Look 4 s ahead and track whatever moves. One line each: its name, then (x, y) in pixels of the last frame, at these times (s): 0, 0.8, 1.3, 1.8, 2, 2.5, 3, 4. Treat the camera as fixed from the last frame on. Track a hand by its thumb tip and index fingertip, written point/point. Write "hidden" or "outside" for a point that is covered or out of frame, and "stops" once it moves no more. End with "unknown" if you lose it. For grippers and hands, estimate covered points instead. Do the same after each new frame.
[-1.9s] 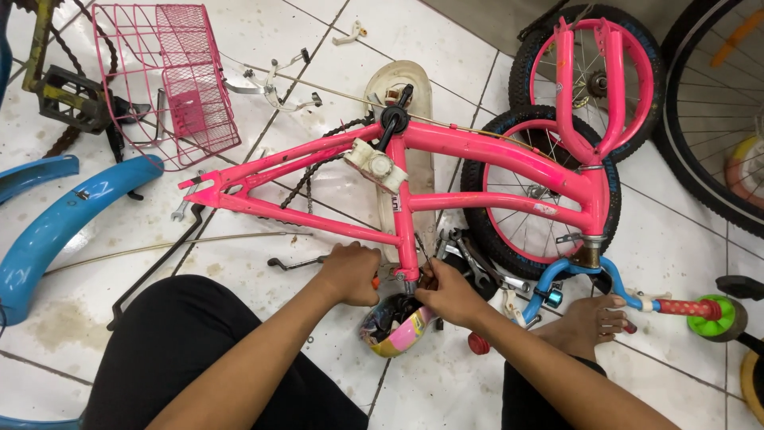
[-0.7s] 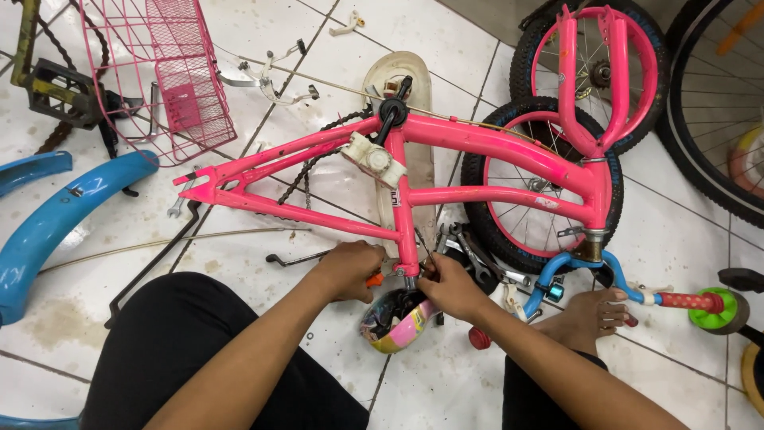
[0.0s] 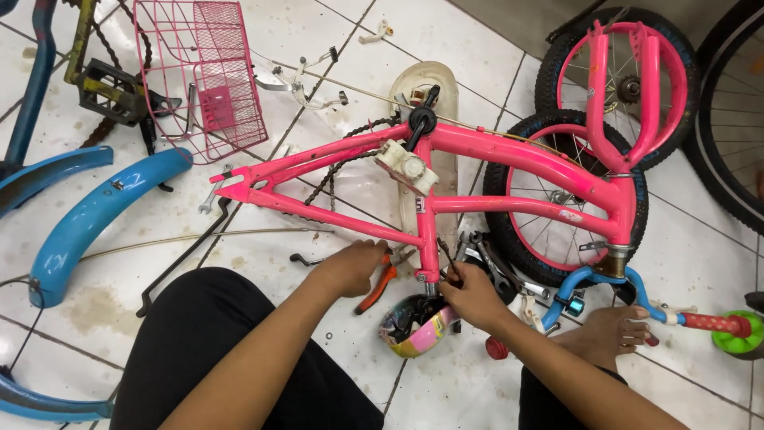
orange-handled pliers: (387, 269) (386, 284) stops
dark open-end wrench: (450, 263) (454, 261) (457, 253) (493, 252) (495, 244) (499, 246) (493, 257) (435, 282)
silver double-ended socket wrench: (318, 262) (344, 250) (418, 265) (427, 253) (426, 255) (429, 262) (431, 246) (438, 256)
left hand: (367, 287)/(379, 253) (327, 258)/(330, 257) (380, 257)/(386, 266) (389, 266)/(402, 259) (390, 269)/(405, 261) (403, 235)/(420, 266) (424, 264)/(425, 263) (437, 267)/(444, 276)
right hand: (444, 287)/(454, 288) (448, 281)/(459, 291) (438, 268)/(438, 280) (472, 265)/(462, 265) (471, 250)/(466, 267) (481, 252)/(473, 262) (500, 242)/(466, 252) (431, 269)/(421, 277)

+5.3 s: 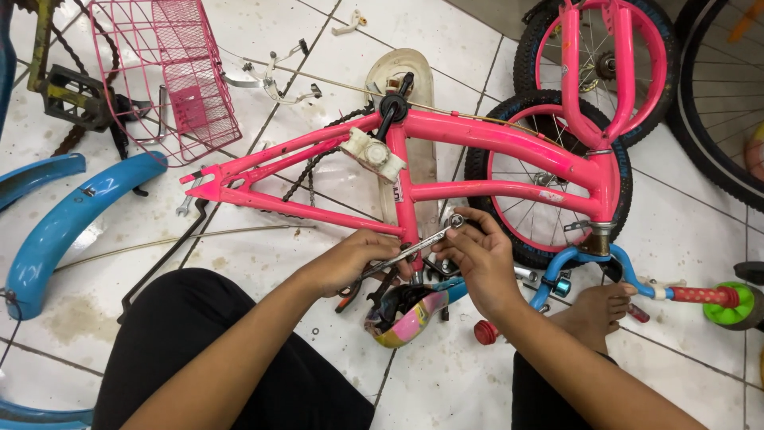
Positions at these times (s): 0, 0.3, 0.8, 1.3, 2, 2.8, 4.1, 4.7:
dark open-end wrench: (383, 287) (366, 274) hidden hidden hidden hidden hidden (390, 266)
silver double-ended socket wrench: (408, 252) (419, 250) (443, 239) (425, 246) (416, 269) (419, 271) (434, 259) (696, 342)
left hand: (404, 252)/(411, 272) (401, 257)/(403, 270) (419, 266)/(410, 275) (398, 235)/(397, 245) (395, 272)/(391, 268) (399, 270)/(395, 268) (403, 265)/(397, 267) (415, 272)/(394, 274)
right hand: (451, 232)/(457, 210) (455, 228)/(456, 219) (457, 218)/(446, 216) (436, 253)/(436, 257) (425, 270)/(425, 271) (428, 273)/(425, 276) (445, 268)/(430, 262) (699, 334)/(689, 316)

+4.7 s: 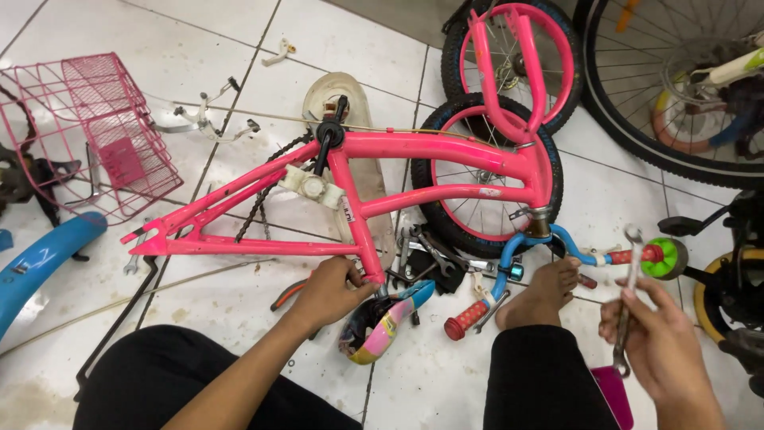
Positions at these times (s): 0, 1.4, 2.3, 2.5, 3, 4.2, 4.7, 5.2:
orange-handled pliers: (291, 295) (291, 295) (291, 295) (291, 295) (291, 295) (322, 315) (329, 295) (330, 293)
dark open-end wrench: (352, 283) (350, 278) (339, 278) (338, 309) (375, 273) (402, 291) (365, 281) (367, 284)
silver double-ended socket wrench: (627, 301) (687, 376) hidden hidden hidden hidden hidden hidden
left hand: (377, 284)/(358, 290) (377, 282)/(361, 290) (331, 287)/(360, 287) (347, 284)/(363, 279) (323, 300)/(328, 309) (338, 300)/(324, 318) (334, 309)/(337, 305) (347, 316)/(338, 307)
right hand: (627, 294)/(618, 280) (582, 257)/(582, 274) (434, 296)/(439, 304) (369, 305)/(368, 288) (371, 295)/(361, 287) (395, 296)/(393, 302) (368, 290)/(364, 278) (368, 294)/(375, 286)

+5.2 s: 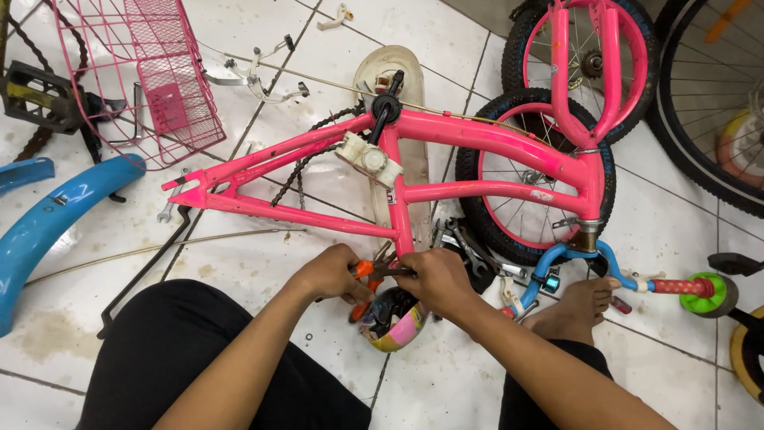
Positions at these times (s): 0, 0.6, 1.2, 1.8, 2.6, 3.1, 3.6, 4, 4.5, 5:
dark open-end wrench: (396, 271) (394, 271) (394, 269) (393, 267) (410, 249) (419, 270) (414, 268) (418, 270) (411, 272) (410, 279)
left hand: (373, 301)/(364, 290) (372, 284)/(368, 288) (377, 311)/(359, 292) (381, 302)/(362, 291) stops
right hand: (396, 282)/(404, 274) (393, 280)/(403, 274) (391, 279)/(406, 276) (393, 278)/(406, 277) (413, 244)/(426, 265) (420, 269)/(421, 269) (418, 259)/(428, 260) (410, 289)/(433, 266) (440, 316)/(434, 266) (437, 316)/(436, 282)

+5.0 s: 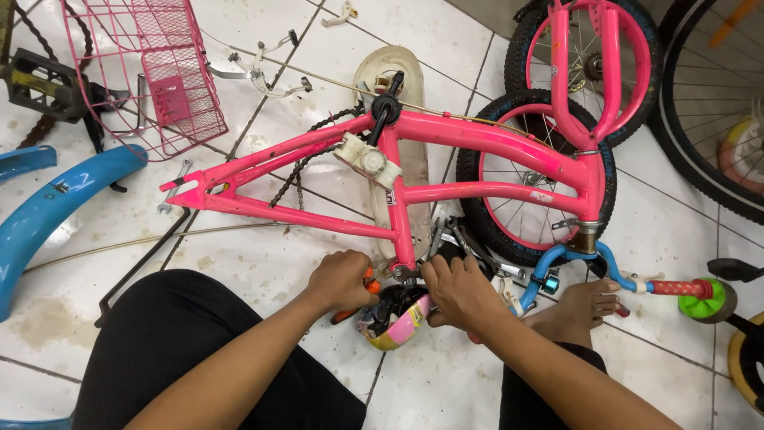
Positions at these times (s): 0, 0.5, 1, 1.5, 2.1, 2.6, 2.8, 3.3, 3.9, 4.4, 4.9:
orange-handled pliers: (371, 283) (373, 280) (372, 278) (370, 276) (370, 277) (369, 280) (369, 280) (369, 279) (373, 260) (359, 261) (361, 272)
dark open-end wrench: (409, 276) (412, 272) (421, 263) (412, 263) (410, 263) (407, 268) (407, 271) (408, 274) (409, 268) (430, 282) (435, 261)
left hand: (377, 299)/(359, 290) (377, 297)/(357, 289) (375, 296)/(357, 284) (374, 297)/(356, 283) (371, 294)/(357, 281) (369, 298)/(356, 285) (368, 297)/(356, 285) (368, 296)/(356, 284) (348, 272)/(352, 246) (349, 280)/(344, 255) (340, 277)/(349, 260)
right hand: (435, 314)/(435, 279) (419, 333)/(432, 277) (422, 264)/(444, 267) (411, 258)/(427, 253) (408, 257)/(423, 243) (447, 314)/(418, 250) (443, 312)/(426, 257) (437, 307)/(425, 268) (436, 302)/(429, 269) (415, 316)/(445, 286) (424, 259)/(451, 286)

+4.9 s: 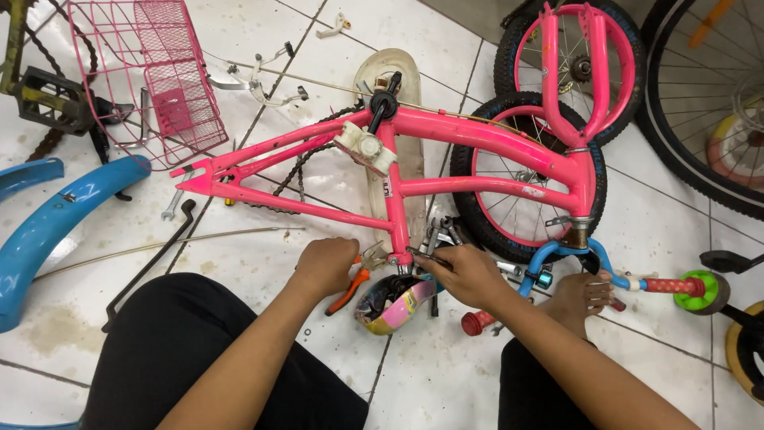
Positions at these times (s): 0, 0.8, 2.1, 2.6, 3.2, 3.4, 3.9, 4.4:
dark open-end wrench: (430, 258) (393, 262) (385, 264) (390, 263) (371, 246) (360, 256) (346, 250) (345, 254)
left hand: (339, 277)/(347, 260) (337, 282)/(344, 271) (370, 295)/(362, 264) (364, 285)/(363, 264) (363, 283)/(359, 270) (367, 279)/(359, 267) (373, 274)/(352, 281) (356, 288)/(352, 269)
right hand: (419, 256)/(447, 282) (396, 271)/(395, 257) (390, 271)/(405, 266) (390, 275)/(397, 259) (396, 249)/(374, 247) (379, 267)/(358, 233) (363, 266)/(354, 244) (366, 268)/(354, 236)

